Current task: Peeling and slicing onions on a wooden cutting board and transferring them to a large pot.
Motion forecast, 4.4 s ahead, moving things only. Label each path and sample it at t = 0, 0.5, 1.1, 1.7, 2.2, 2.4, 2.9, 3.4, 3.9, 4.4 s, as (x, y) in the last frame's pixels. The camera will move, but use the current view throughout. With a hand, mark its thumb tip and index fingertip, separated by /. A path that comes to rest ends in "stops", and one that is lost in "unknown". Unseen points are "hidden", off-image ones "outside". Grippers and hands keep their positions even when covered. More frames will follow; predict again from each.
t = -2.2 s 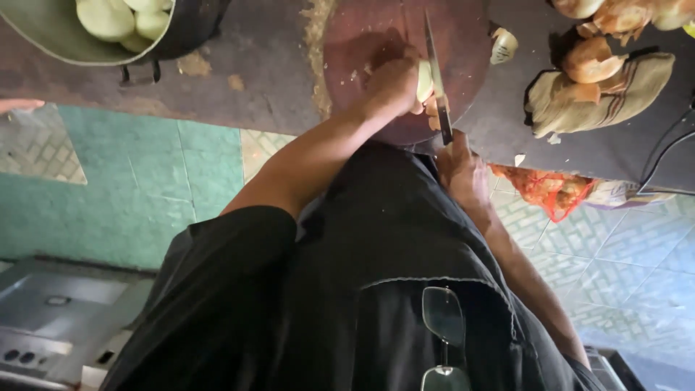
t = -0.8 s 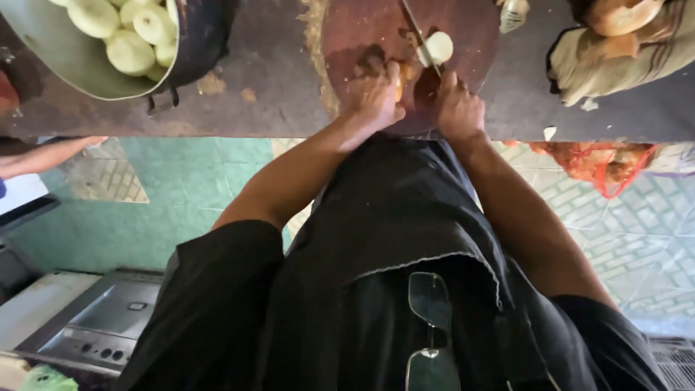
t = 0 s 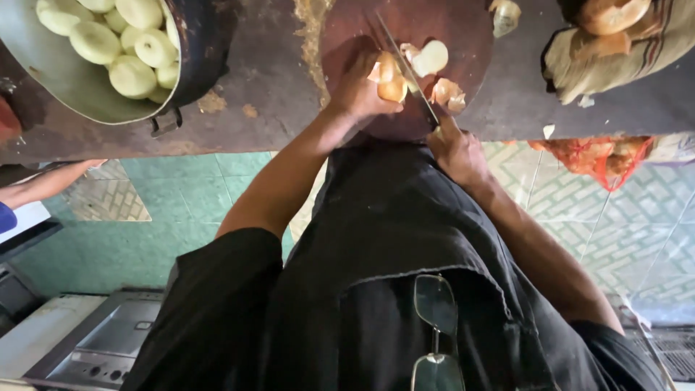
large kitchen knife: (415, 87) (419, 75) (411, 65) (413, 68) (410, 57) (417, 58) (478, 39) (441, 51) (422, 53) (468, 49)
large yellow onion: (388, 79) (399, 69) (399, 75) (398, 62) (398, 76) (384, 83) (402, 65) (402, 79) (393, 116) (418, 90)
left hand: (401, 109)/(387, 54) (413, 98)/(399, 67) (405, 94)/(410, 59) (408, 95)/(391, 48) (407, 99)/(392, 51) (385, 99)/(374, 61) (381, 73)/(408, 37) (379, 76)/(421, 54) (363, 116)/(402, 61) (413, 64)/(418, 68)
right hand: (432, 135)/(433, 102) (436, 132)/(440, 102) (427, 115)/(432, 86) (437, 120)/(437, 105) (429, 111)/(435, 94) (434, 109)/(440, 87) (466, 94)/(471, 106) (431, 84)/(446, 87) (427, 121)/(416, 106) (444, 105)/(466, 96)

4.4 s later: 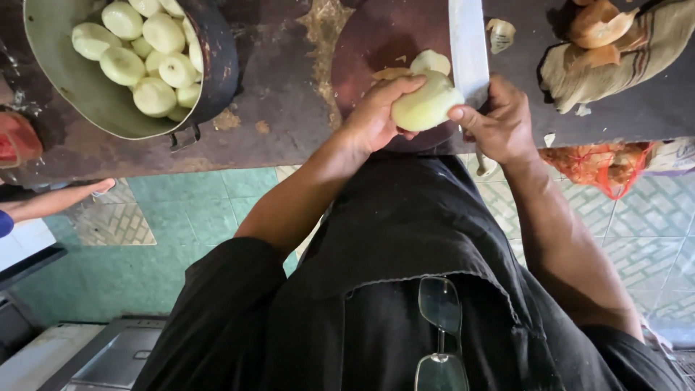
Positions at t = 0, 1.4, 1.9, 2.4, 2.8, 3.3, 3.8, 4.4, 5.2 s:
large kitchen knife: (469, 63) (495, 95) (454, 59) (496, 109) (527, 112) (634, 147) (655, 144) (497, 100) (420, 111)
large yellow onion: (425, 102) (390, 68) (380, 81) hidden hidden hidden hidden hidden hidden
golden-skinned onion: hidden hidden outside outside outside outside outside (403, 100) (394, 109)
left hand: (420, 78)/(424, 83) (387, 68)/(375, 53) (380, 81)/(369, 72) (191, 69)/(187, 77) (389, 76)/(369, 51) outside outside (427, 116)/(392, 76) (408, 131)/(379, 85)
right hand: (450, 114)/(470, 105) (486, 153)/(497, 152) (442, 107)/(461, 103) (492, 138)/(506, 161) (521, 142)/(533, 161) (621, 170)/(623, 192) (641, 170)/(636, 187) (526, 141)/(527, 134) (444, 155)/(441, 125)

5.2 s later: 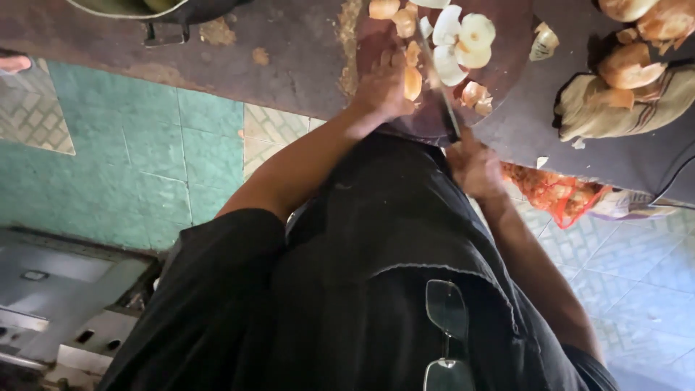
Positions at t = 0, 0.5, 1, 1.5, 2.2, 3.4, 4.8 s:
large kitchen knife: (441, 92) (423, 92) (431, 93) (425, 92) (409, 68) (439, 77) (411, 88)
golden-skinned onion: (404, 83) (401, 83) (406, 77) (403, 76) (385, 91) (396, 82) (401, 100)
left hand: (414, 111)/(401, 51) (404, 109)/(396, 71) (412, 106)/(410, 65) (413, 107)/(404, 64) (388, 119)/(370, 59) (404, 108)/(397, 55) (407, 88)/(402, 82)
right hand: (450, 146)/(455, 114) (443, 139)/(443, 122) (450, 138)/(451, 114) (444, 138)/(443, 121) (427, 101)/(426, 98) (443, 132)/(452, 105) (435, 136)/(435, 101)

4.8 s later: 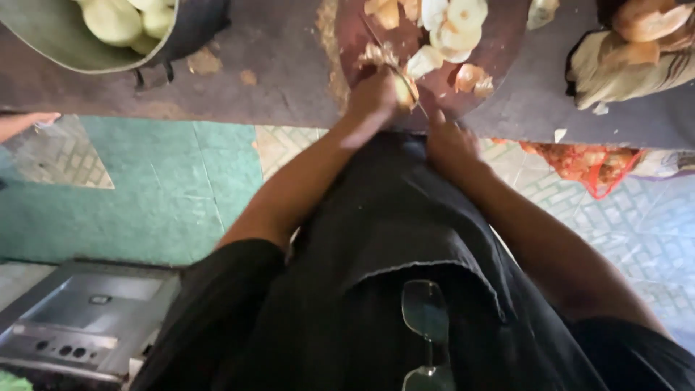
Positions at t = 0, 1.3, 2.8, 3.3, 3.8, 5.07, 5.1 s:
large kitchen knife: (404, 78) (418, 57) (473, 49) (495, 41) (454, 43) (468, 24) (465, 21)
golden-skinned onion: (397, 90) (398, 84) (417, 101) (399, 74) (416, 95) (417, 71) (417, 72)
left hand: (399, 79)/(394, 73) (403, 101)/(382, 69) (409, 70)/(422, 64) (399, 50)/(416, 49) (422, 67)/(432, 59) (414, 33)/(430, 36) (416, 36)/(431, 37)
right hand: (436, 125)/(431, 87) (438, 108)/(451, 74) (447, 115)/(463, 105) (500, 93)/(513, 101) (443, 127)/(498, 97) (441, 110)/(490, 74) (434, 112)/(491, 75)

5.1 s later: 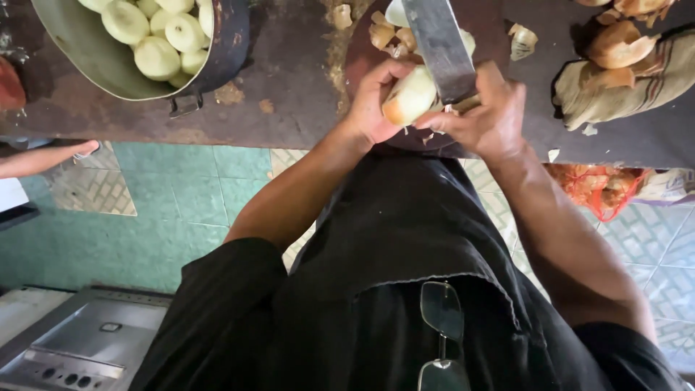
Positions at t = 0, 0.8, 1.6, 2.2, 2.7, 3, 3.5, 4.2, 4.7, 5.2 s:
large kitchen knife: (445, 52) (408, 75) (367, 126) (449, 43) (454, 50) (441, 56) (439, 70) (422, 45) (393, 98) (427, 50)
golden-skinned onion: (409, 96) (404, 91) (407, 76) (409, 85) (414, 93) (413, 98) (398, 82) (414, 86) (417, 81) (401, 91)
left hand: (407, 66)/(420, 67) (410, 66)/(412, 52) (399, 47)/(404, 50) (406, 65)/(420, 77) (413, 74)/(430, 81) (416, 72)/(435, 80) (389, 56)/(406, 59) (399, 66)/(401, 72) (396, 70)/(399, 63) (402, 74)/(413, 59)
right hand: (424, 126)/(473, 96) (412, 146)/(445, 117) (402, 146)/(438, 144) (422, 117)/(465, 81) (424, 123)/(478, 83) (425, 117)/(459, 88) (425, 142)/(454, 111) (408, 108)/(463, 89) (412, 145)/(446, 134) (417, 122)/(459, 81)

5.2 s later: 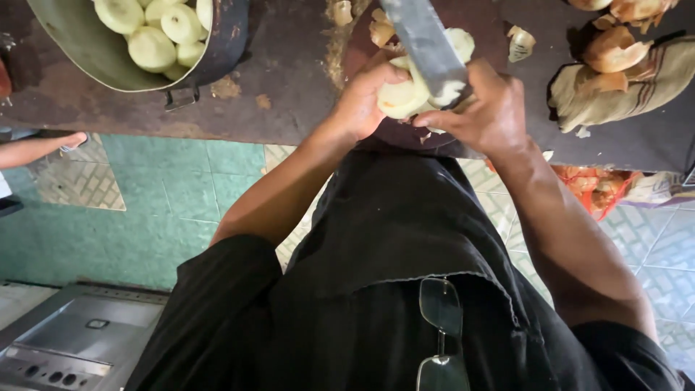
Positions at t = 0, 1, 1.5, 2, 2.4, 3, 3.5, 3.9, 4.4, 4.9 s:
large kitchen knife: (430, 52) (457, 46) (525, 85) (591, 109) (687, 132) (495, 105) (437, 108) (408, 108) (398, 85) (389, 72)
golden-skinned onion: (403, 91) (283, 33) hidden hidden hidden hidden hidden hidden hidden hidden
small yellow onion: (590, 3) (590, 3) (590, 3) (590, 3) outside (397, 82) (388, 94) (389, 92) (386, 89) (383, 80)
left hand: (404, 74)/(415, 60) (279, 40)/(266, 29) (162, 34)/(161, 40) (524, 33)/(507, 20) outside (414, 97)/(392, 66) (394, 119)/(377, 77) (394, 119)/(377, 74) (394, 113)/(375, 74) (401, 108)/(394, 73)
right hand: (418, 123)/(461, 84) (454, 78)/(460, 81) (530, 120)/(522, 143) (590, 147)/(582, 167) (677, 165)/(651, 175) (524, 157)/(519, 133) (467, 147)/(463, 131) (426, 154)/(428, 128) (418, 123)/(425, 113) (407, 110)/(418, 100)

